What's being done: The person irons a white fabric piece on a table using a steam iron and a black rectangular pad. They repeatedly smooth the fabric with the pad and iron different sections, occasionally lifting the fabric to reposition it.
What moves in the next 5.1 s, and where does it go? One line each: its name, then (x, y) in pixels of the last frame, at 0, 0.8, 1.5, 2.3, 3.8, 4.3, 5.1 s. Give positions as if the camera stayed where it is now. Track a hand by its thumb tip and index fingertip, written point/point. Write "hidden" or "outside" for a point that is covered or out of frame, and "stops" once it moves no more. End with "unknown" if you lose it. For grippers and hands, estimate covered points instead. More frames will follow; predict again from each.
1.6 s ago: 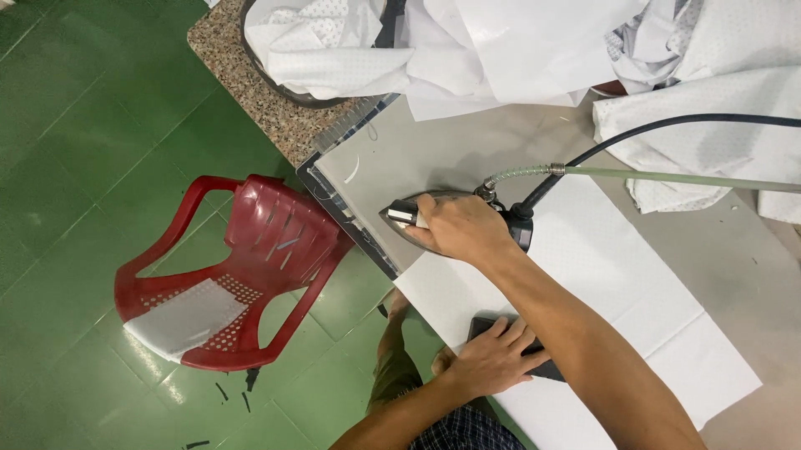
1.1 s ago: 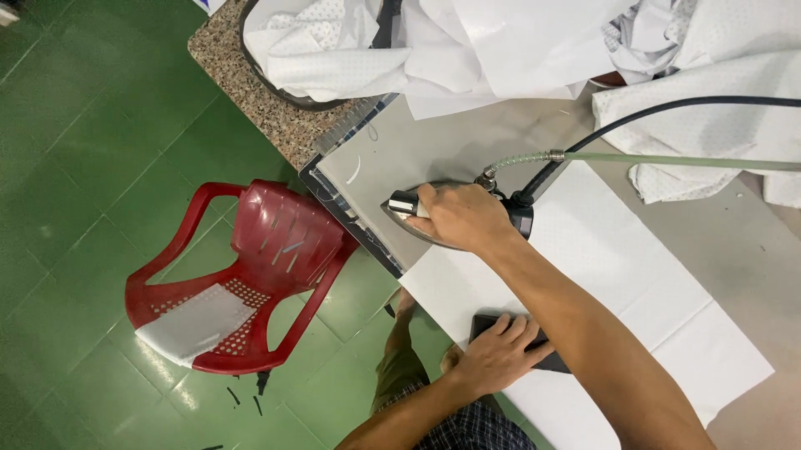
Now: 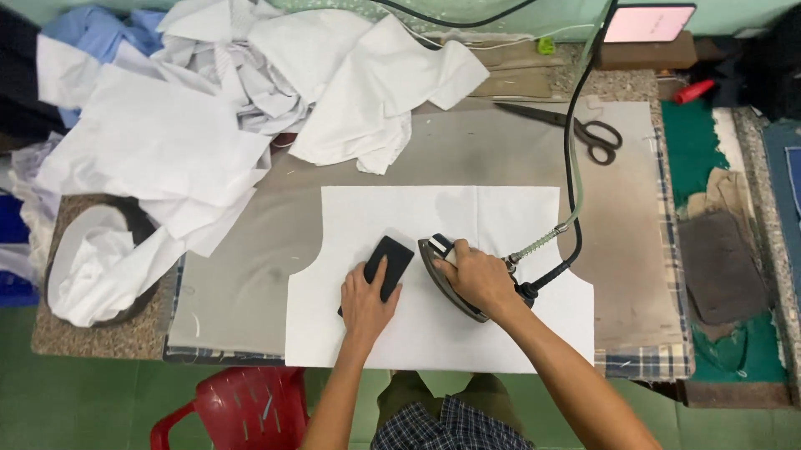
steam iron: (471, 278) (490, 291) (490, 292) (492, 292) (543, 296) (544, 295) (642, 300)
black rectangular pad: (377, 278) (356, 234) (357, 234) (358, 235) (354, 289) (355, 290) (500, 314)
left hand: (398, 285)/(384, 257) (379, 236)/(363, 211) (378, 236)/(363, 210) (379, 236)/(363, 211) (371, 287)/(351, 265) (372, 286)/(351, 265) (505, 337)/(521, 307)
right hand: (438, 263)/(459, 255) (472, 261)/(491, 274) (470, 261)/(492, 270) (471, 261)/(491, 271) (510, 282)/(532, 277) (511, 283)/(531, 277) (623, 275)/(643, 283)

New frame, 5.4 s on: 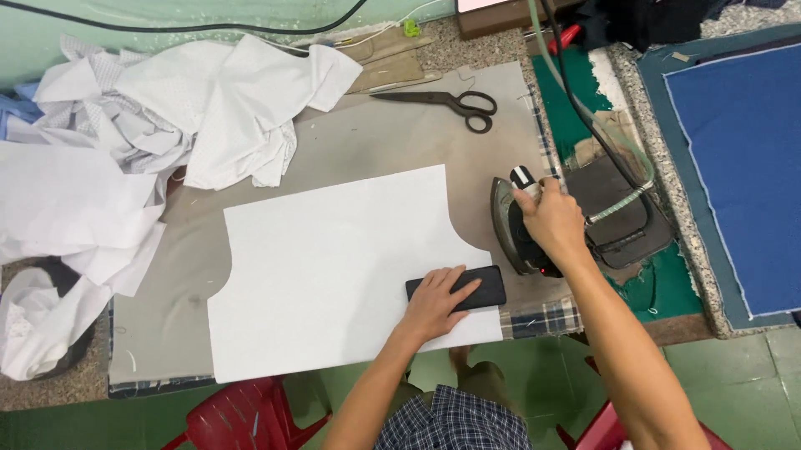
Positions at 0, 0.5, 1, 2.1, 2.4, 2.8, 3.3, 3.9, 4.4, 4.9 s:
steam iron: (532, 228) (530, 220) (524, 222) (524, 222) (524, 222) (524, 222) (526, 229) (301, 345) (240, 331) (234, 332)
black rectangular pad: (456, 291) (236, 307) (154, 337) (147, 332) stops
white cut fabric piece: (348, 275) (348, 275) (348, 275) (340, 292) stops
left hand: (463, 312)/(477, 282) (254, 314)/(232, 290) (170, 327)/(143, 312) (258, 336)/(232, 313) (258, 339)/(233, 316) (283, 333)/(256, 309) (378, 329)/(355, 297) (179, 337)/(139, 326) (160, 316)/(129, 300) (161, 314)/(129, 298)
right hand: (514, 195)/(542, 192) (544, 255)/(547, 214) (410, 296)/(411, 259) (377, 344)/(373, 305) (420, 318)/(416, 279) (526, 258)/(546, 221) (516, 207)/(526, 202) (279, 351)/(288, 322) (223, 347)/(231, 322) (212, 353)/(233, 329)

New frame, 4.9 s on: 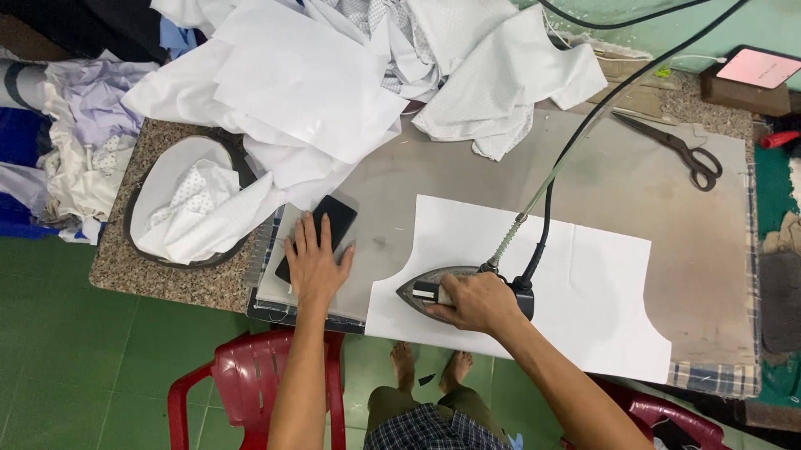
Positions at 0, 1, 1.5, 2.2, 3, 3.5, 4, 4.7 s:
steam iron: (463, 296) (465, 296) (465, 293) (472, 252) (448, 228) (433, 214) (422, 207) (446, 215)
black rectangular pad: (317, 240) (316, 240) (310, 358) (482, 329) (465, 298) (467, 295) (467, 299) (428, 305)
left hand: (352, 246)/(326, 216) (341, 244)/(326, 217) (332, 368)/(303, 343) (500, 348)/(504, 314) (483, 309)/(487, 282) (484, 305)/(487, 279) (483, 305)/(485, 279) (452, 318)/(442, 288)
right hand: (432, 310)/(453, 291) (431, 309)/(455, 296) (429, 307)/(444, 286) (440, 277)/(451, 250) (416, 250)/(429, 227) (402, 234)/(415, 208) (388, 223)/(402, 197) (411, 211)/(430, 201)

